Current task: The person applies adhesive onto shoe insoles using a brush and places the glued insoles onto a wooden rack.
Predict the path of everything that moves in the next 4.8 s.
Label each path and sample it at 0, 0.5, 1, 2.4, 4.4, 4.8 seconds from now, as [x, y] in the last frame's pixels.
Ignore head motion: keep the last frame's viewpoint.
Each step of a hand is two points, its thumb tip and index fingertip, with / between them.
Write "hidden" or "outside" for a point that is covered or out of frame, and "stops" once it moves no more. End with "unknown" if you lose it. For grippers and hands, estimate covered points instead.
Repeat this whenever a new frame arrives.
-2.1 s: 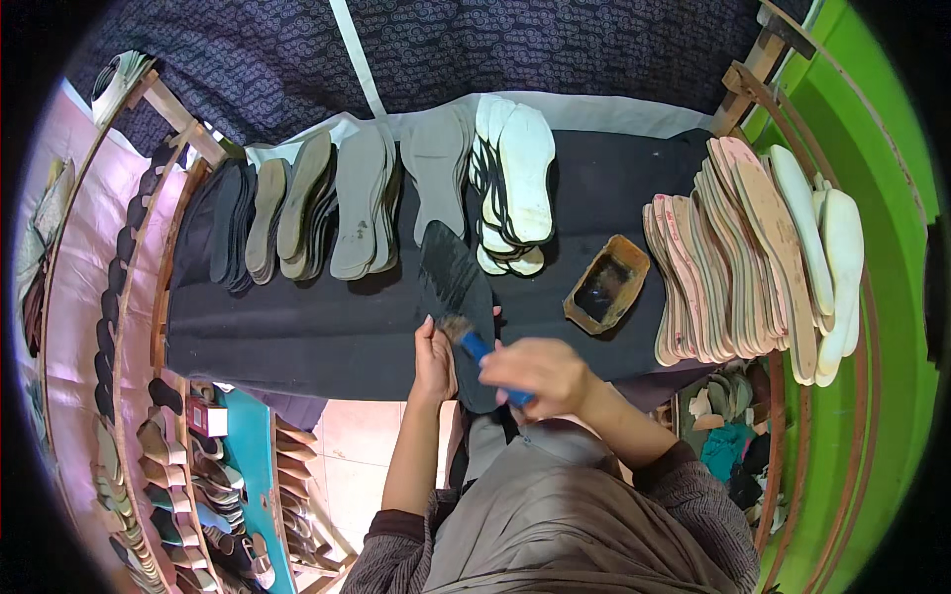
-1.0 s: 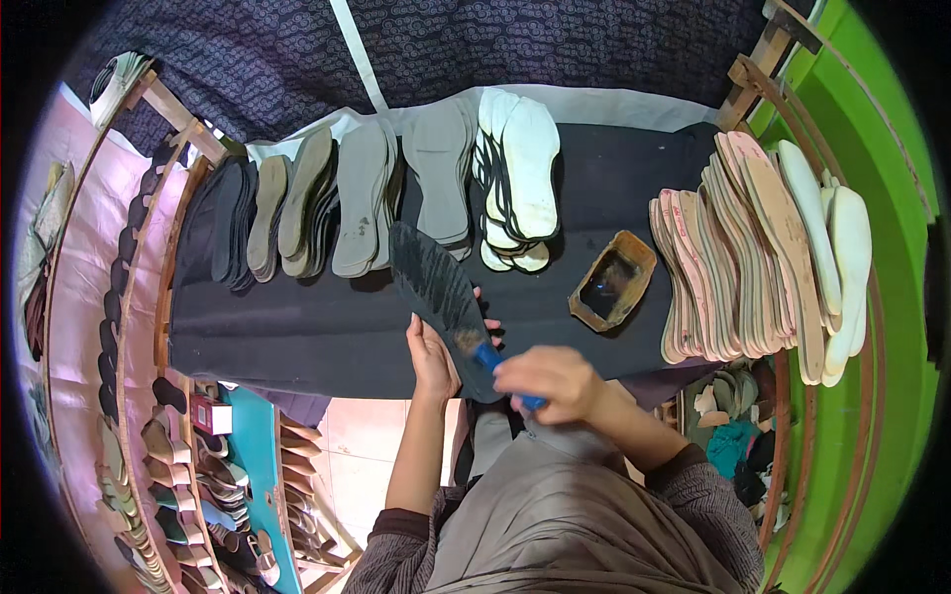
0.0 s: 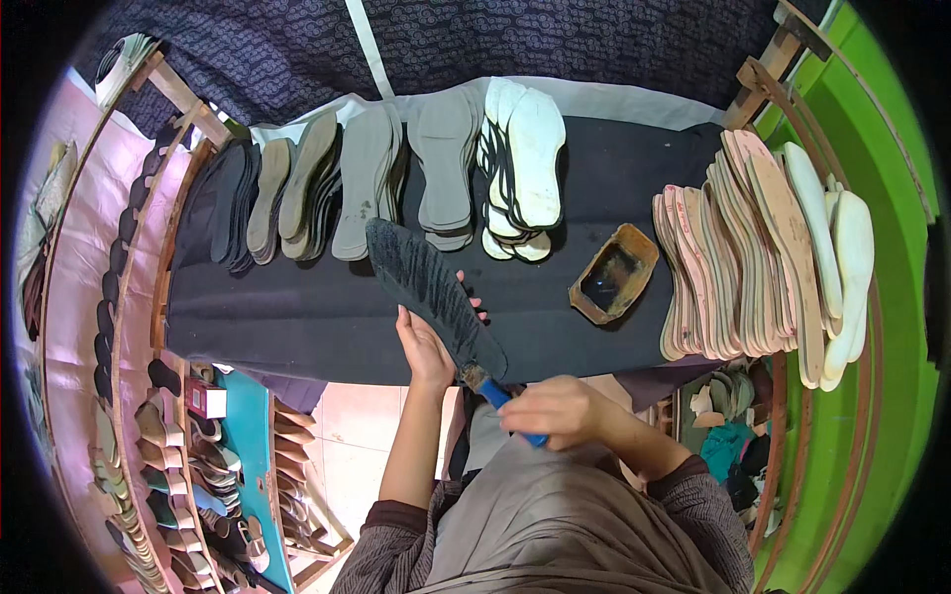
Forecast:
black insole: [434, 298] [434, 298] [428, 299] [440, 295] [455, 285] [454, 284]
blue-handled glue brush: [498, 399] [511, 399] [515, 407] [507, 373] [452, 303] [455, 302]
left hand: [401, 301]/[442, 272] [398, 300]/[440, 270] [396, 302]/[435, 270] [406, 300]/[453, 274] [421, 298]/[464, 277] [415, 298]/[458, 276]
right hand: [531, 420]/[513, 414] [544, 420]/[525, 414] [547, 428]/[529, 419] [531, 411]/[516, 397] [486, 356]/[478, 342] [490, 349]/[474, 335]

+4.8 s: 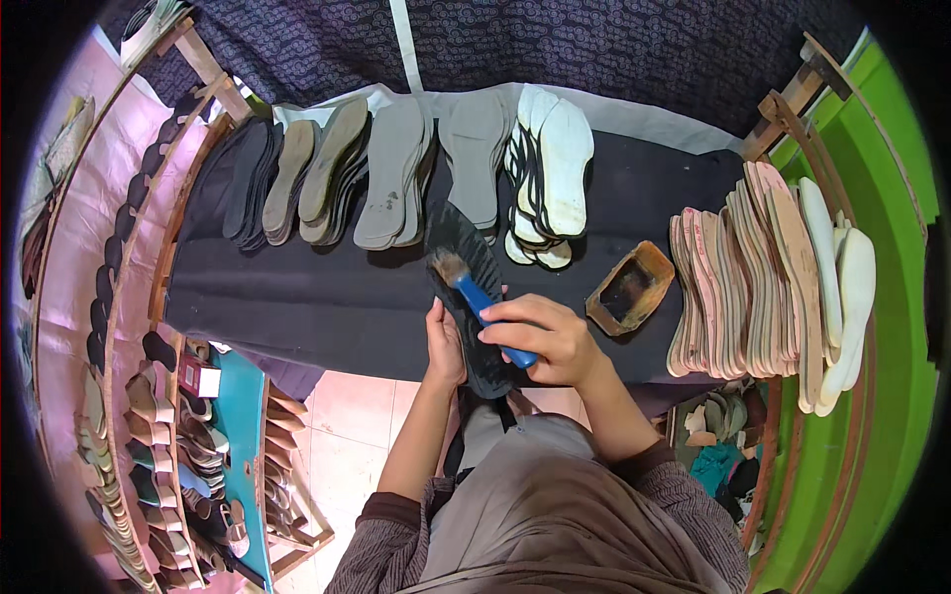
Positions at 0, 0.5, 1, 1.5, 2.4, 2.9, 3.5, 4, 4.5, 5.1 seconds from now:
black insole: [471, 285] [464, 302] [462, 301] [456, 298] [457, 300] [450, 297] [448, 299] [449, 300] [452, 299] [470, 304]
blue-handled glue brush: [480, 303] [491, 271] [503, 310] [481, 270] [476, 270] [504, 349] [477, 312] [491, 338] [663, 308] [637, 302]
left hand: [432, 296]/[475, 278] [424, 302]/[465, 280] [424, 299]/[471, 281] [419, 301]/[463, 281] [421, 299]/[469, 280] [419, 298]/[462, 274] [416, 298]/[457, 272] [415, 301]/[461, 276] [415, 301]/[462, 277] [434, 296]/[481, 278]
right hand: [510, 353]/[497, 337] [512, 320]/[504, 307] [516, 323]/[507, 308] [505, 312]/[494, 296] [495, 283]/[476, 270] [527, 372]/[509, 358] [505, 357]/[485, 348] [522, 376]/[501, 367] [672, 337]/[670, 316] [619, 368]/[627, 326]

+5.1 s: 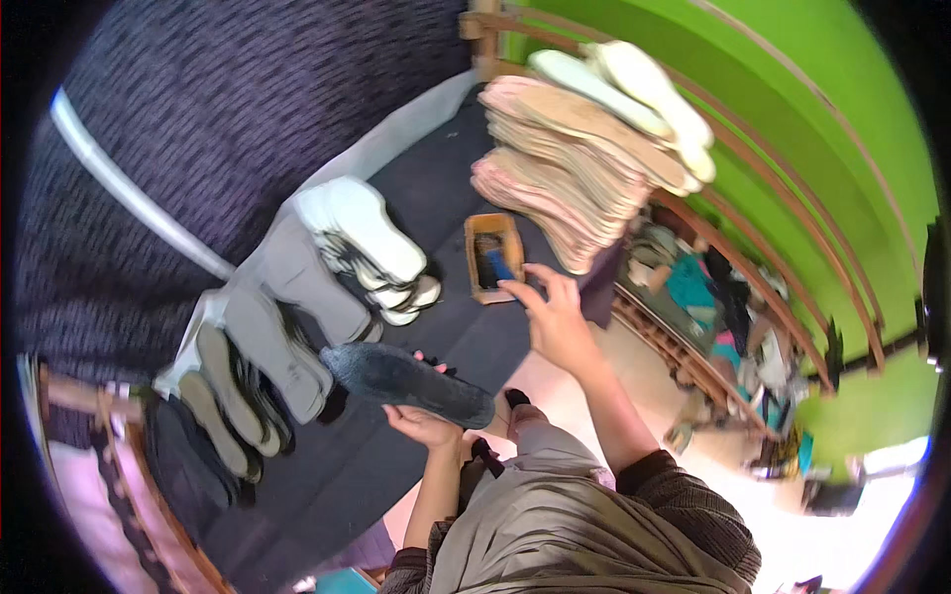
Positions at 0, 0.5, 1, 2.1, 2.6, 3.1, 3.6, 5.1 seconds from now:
black insole: [407, 383] [572, 383] [741, 379] [812, 334] [816, 335] [826, 341] [826, 341] hidden
left hand: [383, 402]/[397, 359] [523, 391]/[561, 359] [717, 387]/[712, 364] [791, 330]/[794, 311] [795, 321]/[804, 307] [795, 354]/[796, 339] [688, 433]/[680, 417] [219, 478]/[197, 486]
right hand: [538, 314]/[511, 287] [559, 468]/[600, 407] [714, 438]/[749, 413] [805, 358]/[819, 356] [807, 363]/[820, 355] [803, 373]/[814, 358] [722, 425]/[729, 401] [320, 468]/[295, 454]

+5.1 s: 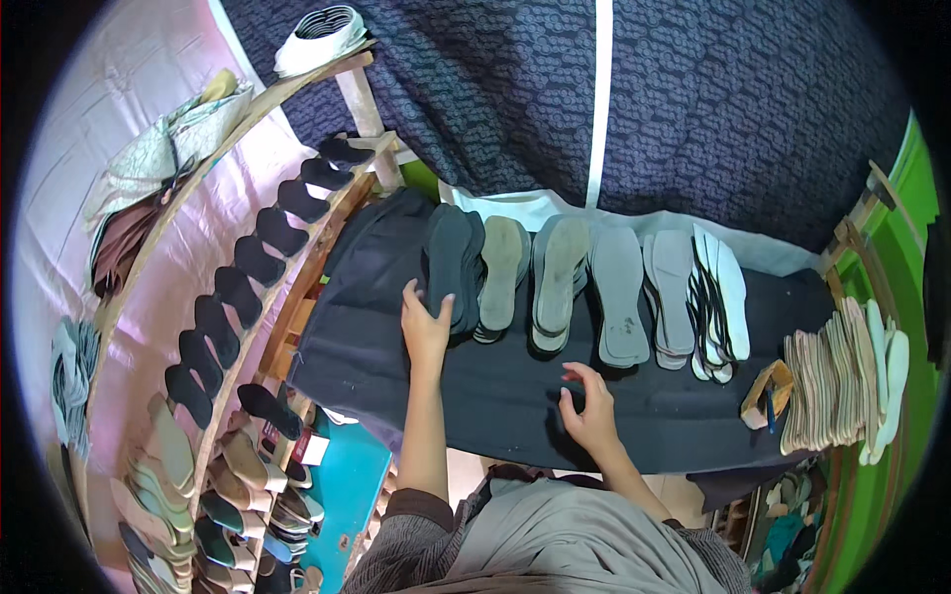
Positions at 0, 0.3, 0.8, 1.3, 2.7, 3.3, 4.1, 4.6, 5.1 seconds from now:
blue-handled glue brush: [770, 411] [770, 411] [770, 411] [770, 411] [777, 409] [758, 378] [772, 373] [766, 379] [750, 391]
black insole: [444, 264] [442, 262] [624, 326] [700, 400] [698, 387] [704, 388] [703, 390] [704, 387] [700, 382]
left hand: [448, 300]/[416, 280] [457, 304]/[428, 280] [585, 414]/[562, 375] [684, 404]/[679, 374] [669, 373]/[703, 371] [671, 379]/[707, 377] [675, 379]/[707, 375] [675, 379]/[709, 376] [670, 374]/[703, 369]
right hand: [566, 393]/[569, 366] [576, 411]/[583, 383] [631, 444]/[651, 413] [683, 435]/[699, 411] [770, 442]/[777, 430] [748, 414]/[755, 403] [759, 415]/[765, 407] [750, 426]/[756, 415] [738, 432]/[742, 424]

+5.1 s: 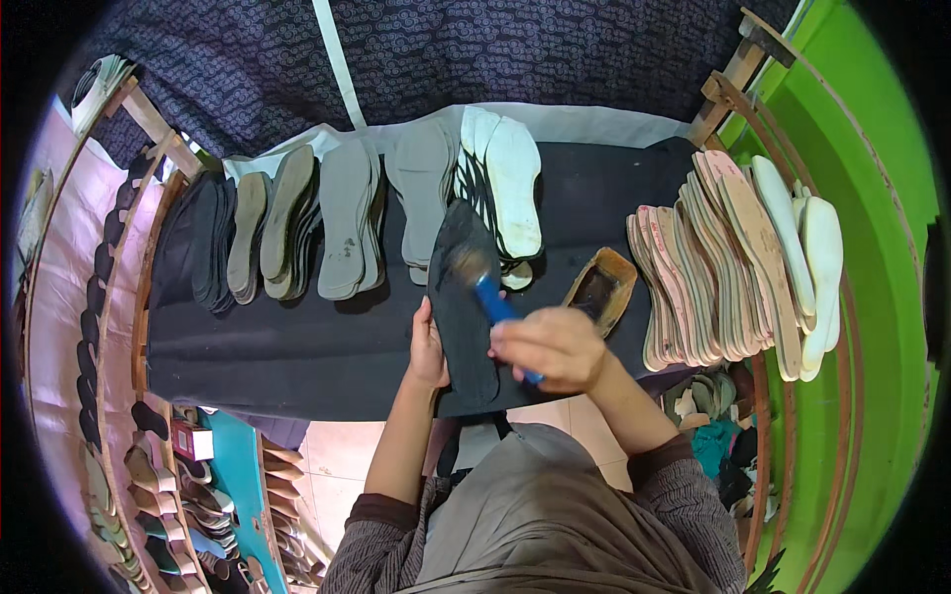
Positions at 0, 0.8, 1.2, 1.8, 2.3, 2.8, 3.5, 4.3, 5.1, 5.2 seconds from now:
blue-handled glue brush: [496, 309] [494, 328] [511, 313] [488, 340] [505, 301] [491, 301] [501, 270] [461, 306] [450, 307] [452, 331]
black insole: [465, 298] [461, 299] [460, 298] [438, 293] [442, 291] [452, 295] stops
left hand: [422, 295]/[479, 279] [417, 294]/[477, 280] [413, 296]/[476, 281] [394, 299]/[454, 270] [397, 298]/[449, 267] [409, 295]/[471, 274] [410, 301]/[472, 281] [414, 300]/[463, 276] [424, 307]/[467, 282] [415, 302]/[459, 274]
right hand: [507, 366]/[499, 357] [511, 367]/[507, 354] [515, 375]/[510, 360] [508, 395]/[496, 381] [507, 365]/[504, 348] [512, 343]/[502, 331] [507, 291]/[507, 278] [479, 353]/[467, 335] [470, 359]/[460, 339] [472, 379]/[459, 363]

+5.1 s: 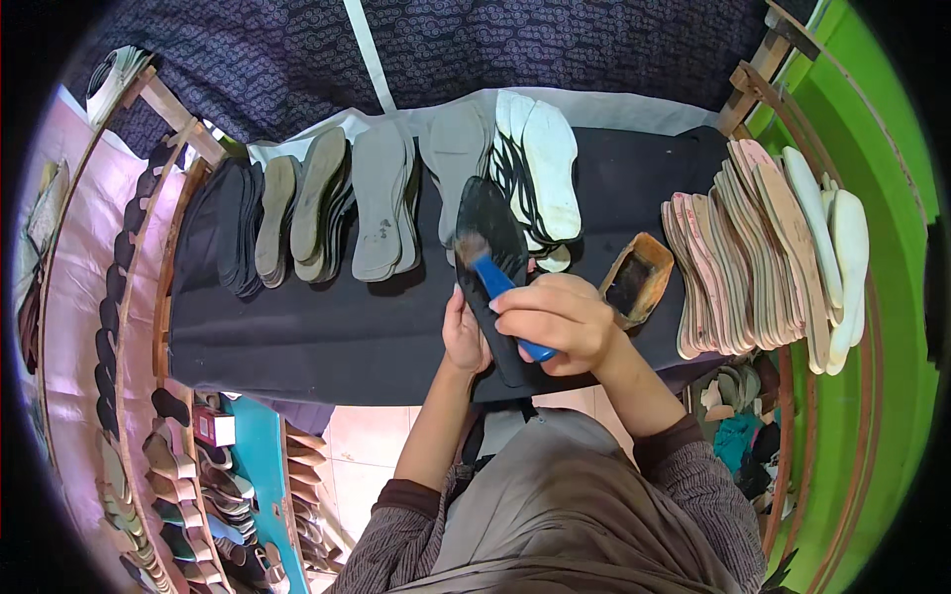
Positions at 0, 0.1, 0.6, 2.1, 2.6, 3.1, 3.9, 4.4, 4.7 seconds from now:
blue-handled glue brush: [499, 287] [501, 311] [504, 342] [506, 330] [509, 348] [540, 302] [527, 355] [516, 335] [517, 362]
black insole: [493, 279] [490, 279] [481, 279] stops
left hand: [462, 289]/[504, 265] [452, 284]/[497, 257] [443, 284]/[484, 249] [431, 285]/[486, 256] [435, 281]/[496, 258] [440, 283]/[497, 260] stops
right hand: [515, 341]/[507, 321] [516, 362]/[505, 345] [517, 390]/[502, 372] [518, 362]/[512, 343] [538, 376]/[514, 363] [551, 345]/[546, 328] [546, 381]/[538, 366] [545, 385]/[529, 375] [546, 391]/[525, 385]

